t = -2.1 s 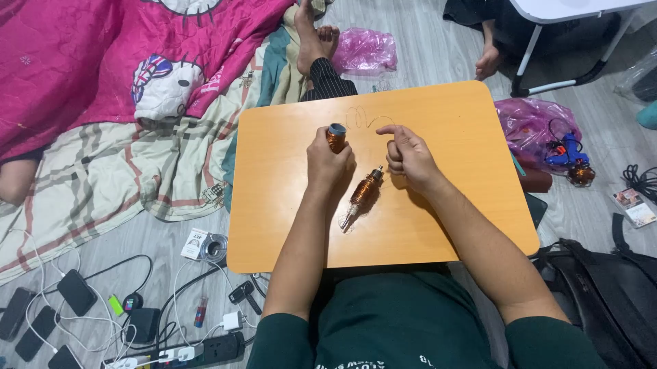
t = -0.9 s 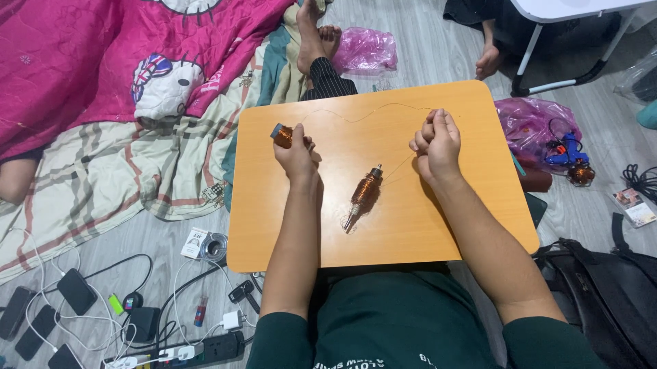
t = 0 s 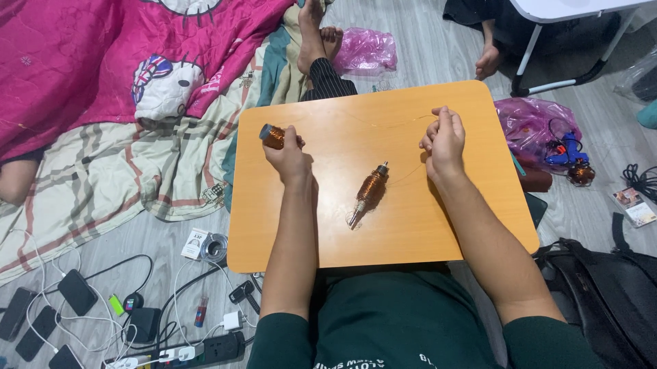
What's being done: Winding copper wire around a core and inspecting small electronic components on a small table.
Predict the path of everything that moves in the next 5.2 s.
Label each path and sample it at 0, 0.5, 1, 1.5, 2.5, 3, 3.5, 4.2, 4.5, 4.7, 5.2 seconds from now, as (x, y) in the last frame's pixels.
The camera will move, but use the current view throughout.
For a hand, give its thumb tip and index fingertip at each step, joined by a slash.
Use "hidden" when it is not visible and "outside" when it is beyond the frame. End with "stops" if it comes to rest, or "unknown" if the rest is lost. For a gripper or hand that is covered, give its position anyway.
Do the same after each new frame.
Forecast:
copper wire spool on gray tube: (275, 137) (322, 135) (360, 159) (358, 163) (307, 128) (292, 127) (291, 124) (299, 119) (310, 120) (309, 120) (340, 131)
left hand: (291, 129)/(280, 132) (335, 133)/(324, 122) (368, 179)/(374, 161) (367, 184)/(374, 169) (317, 126)/(310, 121) (308, 122)/(283, 117) (295, 120)/(283, 124) (302, 117)/(296, 116) (313, 120)/(307, 116) (308, 120)/(306, 118) (346, 135)/(332, 119)
right hand: (446, 108)/(438, 112) (408, 123)/(416, 107) (386, 140)/(382, 118) (387, 134)/(378, 142) (403, 127)/(398, 139) (404, 126)/(400, 136) (382, 150)/(383, 158) (387, 138)/(385, 136) (397, 143)/(392, 124) (403, 164)/(385, 126) (395, 149)/(376, 134)

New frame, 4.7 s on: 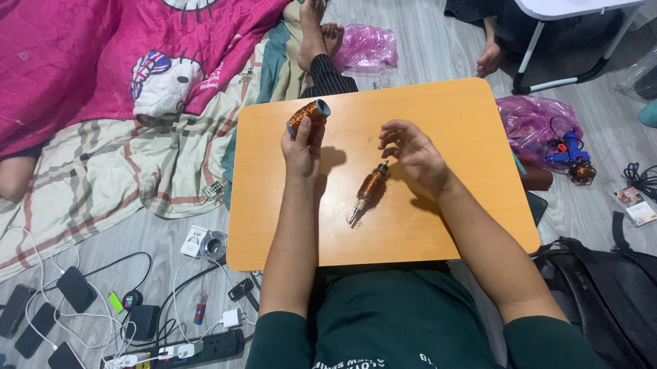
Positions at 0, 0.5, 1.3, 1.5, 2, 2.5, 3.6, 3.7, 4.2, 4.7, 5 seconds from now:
copper wire spool on gray tube: (309, 117) (340, 129) (345, 130) (333, 122) (328, 122) (354, 131) (354, 132) (356, 132) (335, 124) (324, 127) (348, 150)
left hand: (308, 117)/(306, 116) (347, 132)/(332, 116) (350, 132)/(342, 119) (330, 124)/(330, 120) (314, 121)/(322, 119) (351, 133)/(345, 127) (352, 133)/(344, 128) (353, 133)/(346, 130) (321, 118)/(332, 123) (311, 117)/(333, 124) (341, 130)/(351, 140)
right hand: (403, 162)/(386, 123) (396, 147)/(377, 132) (365, 156)/(364, 157) (377, 150)/(371, 156) (377, 153)/(377, 156) (375, 150)/(373, 141) (364, 156)/(376, 152) (373, 149)/(378, 146) (389, 136)/(385, 151) (376, 151)/(388, 164) (379, 138)/(393, 152)

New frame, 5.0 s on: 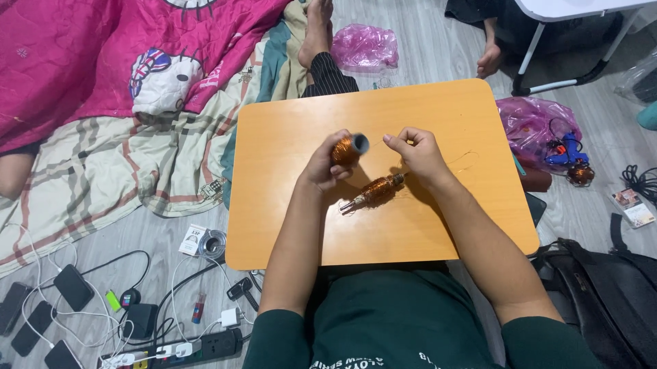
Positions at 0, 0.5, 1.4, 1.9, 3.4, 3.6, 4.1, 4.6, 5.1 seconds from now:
copper wire spool on gray tube: (349, 150) (367, 156) (341, 131) (322, 166) (367, 150) (360, 139) (339, 127) (345, 130) (346, 131)
left hand: (342, 130)/(351, 140) (378, 157)/(369, 147) (329, 118)/(338, 118) (330, 161)/(325, 150) (382, 157)/(376, 137) (373, 142)/(368, 126) (346, 119)/(339, 112) (359, 125)/(348, 117) (361, 129)/(351, 120)
right hand: (380, 139)/(394, 152) (389, 131)/(398, 143) (374, 149)/(369, 154) (337, 142)/(334, 148) (382, 140)/(381, 143) (382, 139)/(381, 141) (384, 136)/(379, 132) (389, 138)/(392, 137) (399, 132)/(404, 135)

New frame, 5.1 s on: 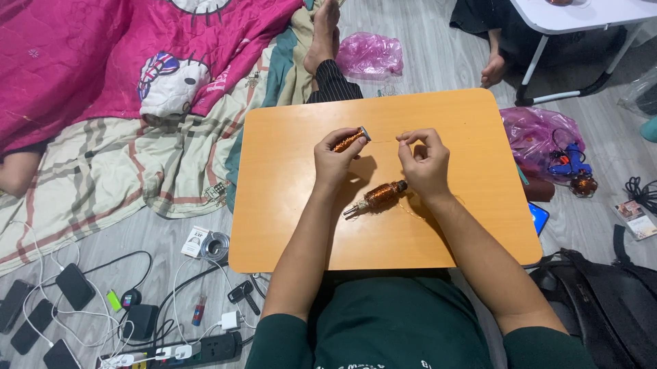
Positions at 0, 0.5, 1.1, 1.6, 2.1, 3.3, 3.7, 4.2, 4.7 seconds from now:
copper wire spool on gray tube: (350, 140) (361, 146) (346, 139) (363, 152) (344, 141) (302, 132) (309, 129) (346, 134) (332, 135)
left hand: (365, 138)/(355, 130) (379, 148)/(370, 136) (359, 139)/(350, 130) (374, 157)/(375, 146) (357, 142)/(351, 131) (309, 131)/(303, 124) (318, 130)/(312, 122) (359, 131)/(351, 123) (343, 129)/(332, 121)
right hand: (403, 143)/(407, 146) (401, 147)/(402, 145) (410, 133)/(404, 127) (414, 128)/(416, 128) (427, 126)/(424, 125) (537, 187)/(545, 190) (556, 161)/(556, 158) (404, 150)/(402, 130) (397, 141)/(392, 137)

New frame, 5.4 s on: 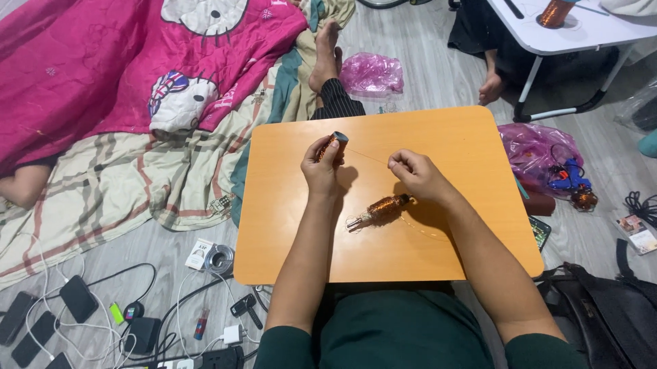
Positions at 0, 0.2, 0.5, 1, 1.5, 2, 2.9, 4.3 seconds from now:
copper wire spool on gray tube: (332, 148) (339, 148) (353, 156) (361, 161) (361, 159) (357, 150) (364, 147) (349, 142)
left hand: (336, 142)/(328, 137) (333, 141)/(330, 137) (345, 145)/(352, 140) (352, 145)/(372, 156) (352, 143)/(367, 153) (340, 142)/(365, 147) (367, 154)/(352, 136) (353, 149)/(338, 145)
right hand: (393, 166)/(390, 169) (388, 167)/(386, 171) (391, 164)/(390, 167) (390, 160)/(389, 162) (388, 154)/(386, 159) (388, 156)/(385, 161) (380, 170)/(377, 166) (386, 163)/(382, 163)

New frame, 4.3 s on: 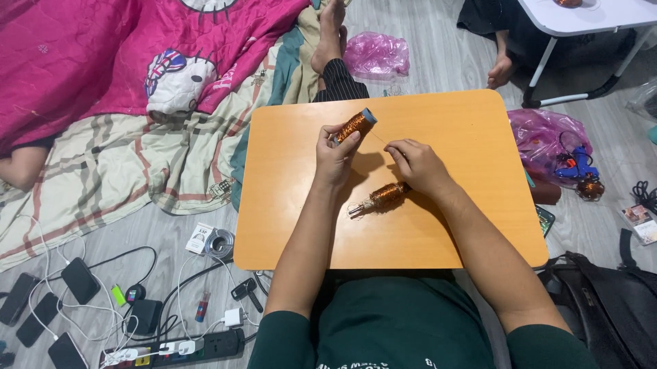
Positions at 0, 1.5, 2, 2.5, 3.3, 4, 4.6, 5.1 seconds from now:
copper wire spool on gray tube: (353, 127) (366, 137) (356, 131) (370, 144) (376, 154) (363, 138) (360, 138) (364, 142)
left hand: (357, 134)/(342, 129) (366, 141)/(359, 128) (362, 134)/(345, 127) (376, 148)/(368, 128) (378, 154)/(375, 141) (364, 140)/(356, 135) (375, 144)/(362, 123) (381, 149)/(359, 124)
right hand: (391, 149)/(386, 149) (391, 144)/(386, 148) (386, 155)/(381, 154) (394, 144)/(390, 144) (395, 140)/(396, 140) (388, 150)/(388, 149) (385, 159)/(381, 155) (387, 156)/(382, 152)

